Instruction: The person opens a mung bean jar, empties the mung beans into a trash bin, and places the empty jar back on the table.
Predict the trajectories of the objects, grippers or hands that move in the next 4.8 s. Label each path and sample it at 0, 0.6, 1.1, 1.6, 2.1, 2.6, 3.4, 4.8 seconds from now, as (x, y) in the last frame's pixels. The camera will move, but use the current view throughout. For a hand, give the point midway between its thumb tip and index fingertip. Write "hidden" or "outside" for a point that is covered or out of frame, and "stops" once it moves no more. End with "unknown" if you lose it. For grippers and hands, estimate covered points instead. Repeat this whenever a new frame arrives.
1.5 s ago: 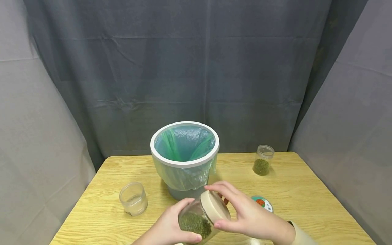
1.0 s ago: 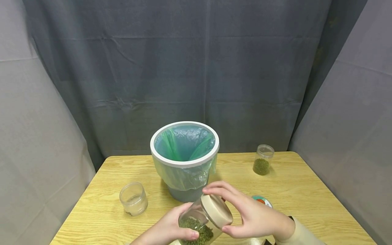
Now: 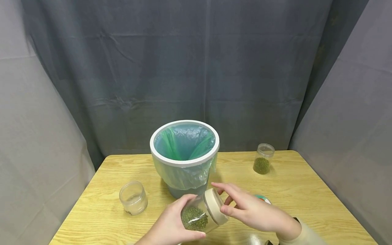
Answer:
large clear jar: (200, 214) (199, 216) (200, 224) (199, 220) (200, 219) (199, 223) (187, 201) (173, 199)
beige jar lid: (216, 206) (217, 208) (218, 215) (218, 209) (218, 209) (219, 213) (234, 185) (234, 204)
left hand: (208, 212) (208, 214) (207, 214) (206, 214) (208, 216) (207, 215) (193, 198) (181, 197)
right hand: (221, 194) (217, 202) (221, 214) (224, 202) (220, 205) (220, 209) (235, 181) (235, 203)

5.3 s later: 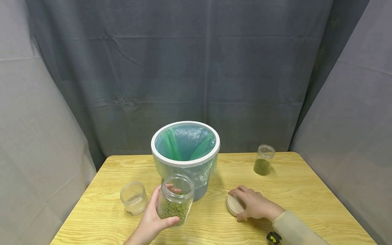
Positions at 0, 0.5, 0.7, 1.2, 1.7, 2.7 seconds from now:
large clear jar: (175, 200) (172, 198) (169, 194) (155, 180) (146, 163) (141, 141)
left hand: (182, 198) (179, 194) (176, 191) (163, 176) (154, 162) (145, 142)
right hand: (237, 204) (235, 194) (237, 181) (238, 152) (228, 136) (212, 126)

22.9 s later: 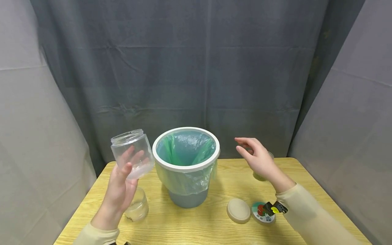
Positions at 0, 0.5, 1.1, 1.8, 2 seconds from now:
large clear jar: (133, 154) (120, 175) (101, 201) (104, 218) (104, 219)
left hand: (141, 153) (130, 171) (113, 199) (114, 216) (115, 217)
right hand: (241, 143) (250, 156) (257, 179) (256, 193) (256, 196)

